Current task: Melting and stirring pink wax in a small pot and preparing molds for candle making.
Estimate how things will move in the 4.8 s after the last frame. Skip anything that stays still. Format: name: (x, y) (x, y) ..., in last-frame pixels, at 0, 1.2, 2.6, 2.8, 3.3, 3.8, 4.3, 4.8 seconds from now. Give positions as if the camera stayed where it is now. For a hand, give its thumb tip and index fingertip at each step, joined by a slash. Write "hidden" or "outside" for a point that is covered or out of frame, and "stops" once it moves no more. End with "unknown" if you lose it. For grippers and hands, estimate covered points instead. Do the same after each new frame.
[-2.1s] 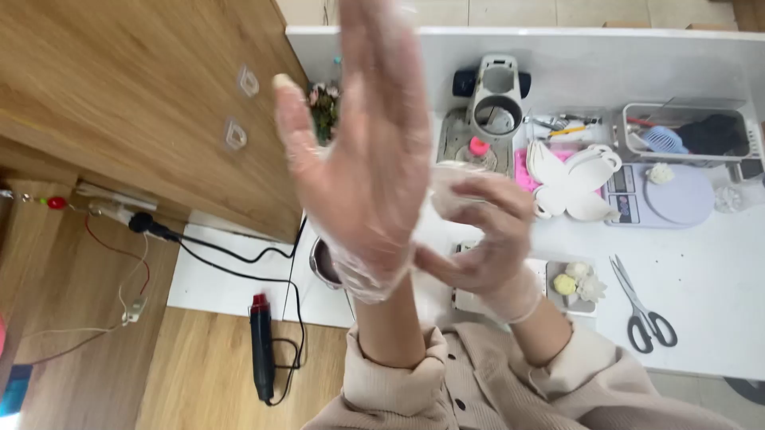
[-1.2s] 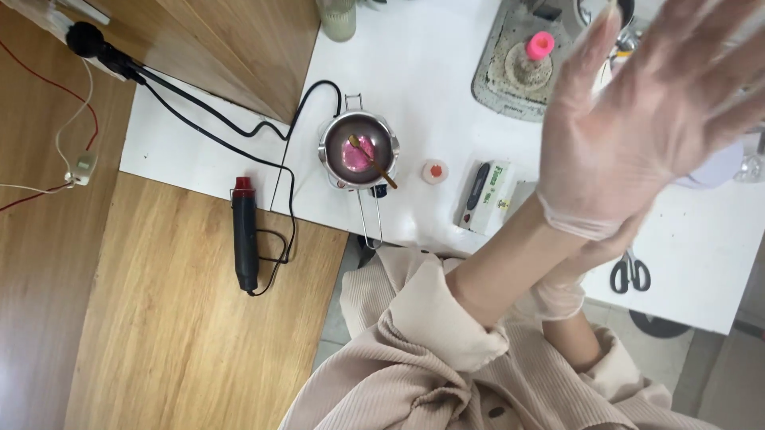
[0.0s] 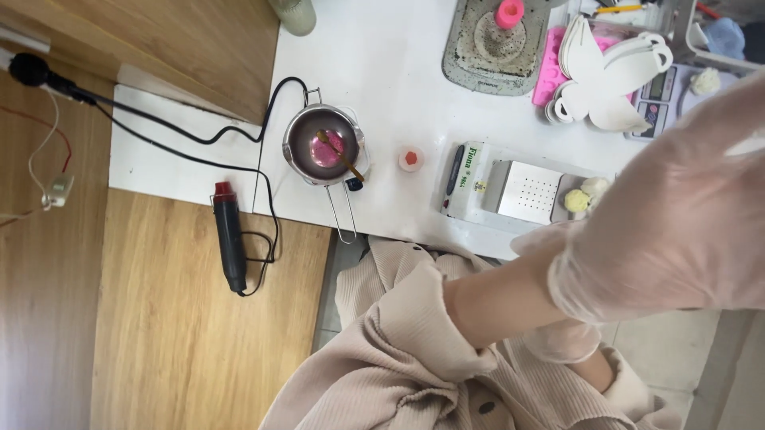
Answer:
gold stirring spoon: (342, 158) (314, 163) (368, 134) (410, 134) (341, 143) (326, 147) (324, 155) (323, 140)
small steel melting pot: (323, 143) (305, 152) (328, 149) (319, 148) (313, 157) (317, 157) (319, 154) (323, 152)
right hand: (467, 211)/(476, 186) (323, 184)/(333, 165) (387, 109)/(381, 123) (435, 113)/(425, 126) (355, 135)/(351, 136) (323, 143)/(324, 147) (324, 135)/(325, 139) (317, 133)/(319, 138)

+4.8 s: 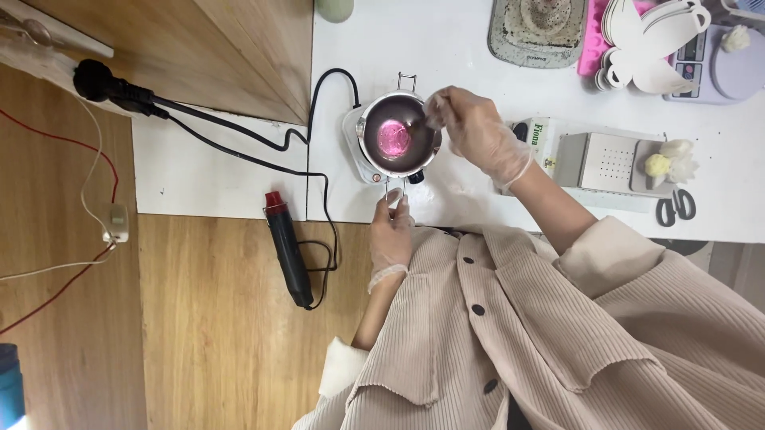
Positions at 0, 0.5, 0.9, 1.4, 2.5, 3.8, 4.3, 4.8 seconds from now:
gold stirring spoon: (421, 119) (409, 117) (421, 113) (423, 129) (432, 111) (453, 100) (527, 131) (512, 142)
left hand: (404, 201)/(398, 192) (405, 203)/(398, 192) (407, 200)/(398, 189) (402, 201)/(378, 179) (395, 200)/(376, 172) (399, 204)/(371, 181) (413, 212)/(365, 184) (470, 199)/(456, 173)
right hand: (431, 110)/(425, 117) (426, 100)/(421, 109) (436, 96)/(428, 105) (441, 93)/(433, 98) (436, 98)/(433, 109) (495, 71)/(479, 84) (561, 120)/(547, 127) (518, 150)/(516, 138)

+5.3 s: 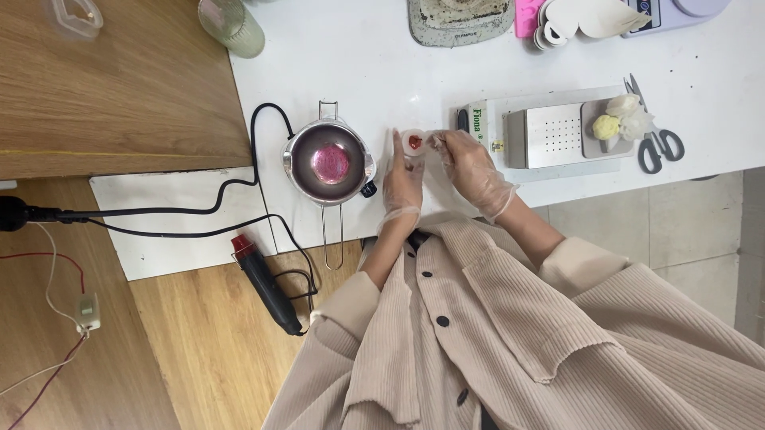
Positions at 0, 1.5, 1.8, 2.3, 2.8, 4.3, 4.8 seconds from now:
gold stirring spoon: (434, 143) (430, 141) (429, 143) (429, 144) (429, 146) (440, 142) (455, 140)
small translucent silicone mold: (414, 142) (413, 141) (413, 141) (413, 143) (412, 144) (415, 145) (429, 136)
left hand: (421, 166)/(391, 130) (416, 154)/(398, 125) (416, 152)/(398, 125) (415, 154)/(397, 127) (414, 155)/(397, 129) (423, 159)/(401, 127) (438, 153)/(419, 119)
right hand: (437, 146)/(437, 139) (440, 147)/(437, 138) (438, 152)/(434, 143) (441, 154)/(438, 146) (441, 158)/(435, 148) (452, 151)/(449, 141) (469, 150)/(463, 142)

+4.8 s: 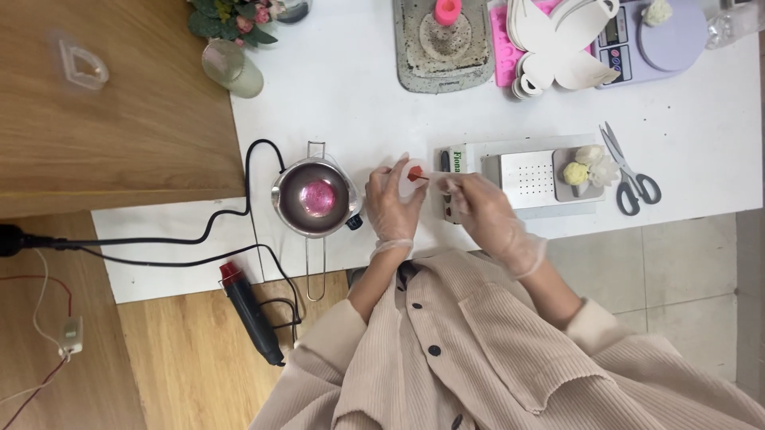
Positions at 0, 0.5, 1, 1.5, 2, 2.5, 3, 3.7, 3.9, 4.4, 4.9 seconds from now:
gold stirring spoon: (435, 180) (334, 217) (333, 203) (360, 197) (366, 193) (366, 193) (362, 195) (358, 201) (352, 207) (330, 198) (284, 248)
small translucent silicone mold: (415, 174) (319, 216) (301, 206) (322, 200) (321, 196) (318, 203) (297, 206) (300, 236) (301, 243) (272, 250) (288, 234)
left hand: (424, 189)/(406, 158) (335, 235)/(303, 188) (311, 231)/(290, 187) (301, 207)/(310, 190) (302, 206)/(320, 185) (309, 218)/(317, 188) (308, 219)/(290, 185) (323, 250)/(284, 210) (318, 258)/(274, 217) (296, 261)/(252, 225) (305, 242)/(272, 211)
right hand: (448, 190)/(443, 182) (372, 218)/(366, 206) (368, 194)/(360, 192) (382, 190)/(377, 188) (385, 186)/(379, 184) (385, 188)/(380, 186) (382, 191)/(377, 188) (371, 202)/(368, 193) (362, 208)/(359, 198) (362, 206)/(357, 198) (320, 268)/(296, 251)

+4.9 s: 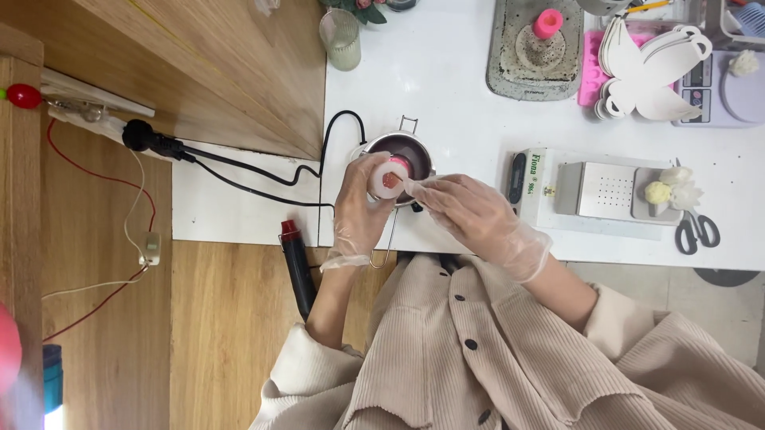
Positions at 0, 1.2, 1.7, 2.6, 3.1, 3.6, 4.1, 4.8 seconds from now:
gold stirring spoon: (403, 180) (404, 195) (410, 193) (402, 187) (400, 192) (403, 180) (409, 176) (429, 176)
small translucent silicone mold: (387, 180) (386, 182) (390, 186) (380, 180) (379, 176) (382, 174) (385, 172) (398, 161)
left hand: (398, 194)/(383, 154) (405, 187)/(380, 161) (405, 194)/(384, 163) (393, 186)/(375, 156) (393, 184)/(375, 151) (391, 182)/(377, 151) (387, 176)/(375, 149) (384, 168)/(393, 136)
right hand: (427, 208)/(417, 183) (440, 218)/(429, 200) (441, 215)/(427, 200) (434, 214)/(421, 195) (428, 217)/(416, 197) (431, 208)/(418, 187) (429, 203)/(424, 183) (460, 170)/(439, 170)

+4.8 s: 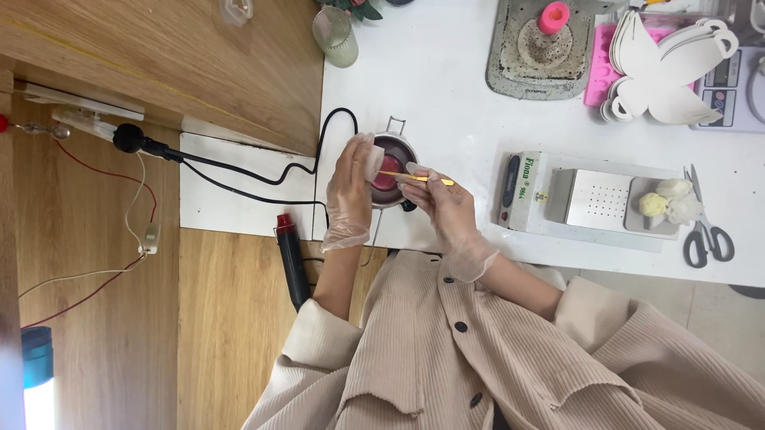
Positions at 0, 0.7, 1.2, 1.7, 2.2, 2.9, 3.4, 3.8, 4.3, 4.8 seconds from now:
gold stirring spoon: (409, 177) (428, 169) (416, 189) (404, 183) (404, 183) (404, 183) (404, 183) (392, 185) (398, 169) (424, 171)
small translucent silicone mold: (372, 162) (356, 162) (362, 234) (367, 236) (377, 238) (376, 239) (376, 239) (377, 243) (364, 242) (370, 235)
left hand: (359, 169)/(364, 138) (351, 163)/(349, 140) (381, 248)/(360, 218) (382, 250)/(373, 228) (392, 248)/(382, 225) (392, 251)/(381, 228) (393, 254)/(380, 231) (394, 256)/(380, 232) (384, 252)/(360, 231) (388, 246)/(370, 226)
right hand: (433, 172)/(415, 172) (454, 169)/(435, 167) (425, 218)/(417, 200) (433, 204)/(416, 182) (422, 203)/(409, 210) (419, 205)/(416, 215) (458, 186)/(440, 196) (407, 197)/(404, 178) (402, 177)/(394, 164) (440, 176)/(435, 170)

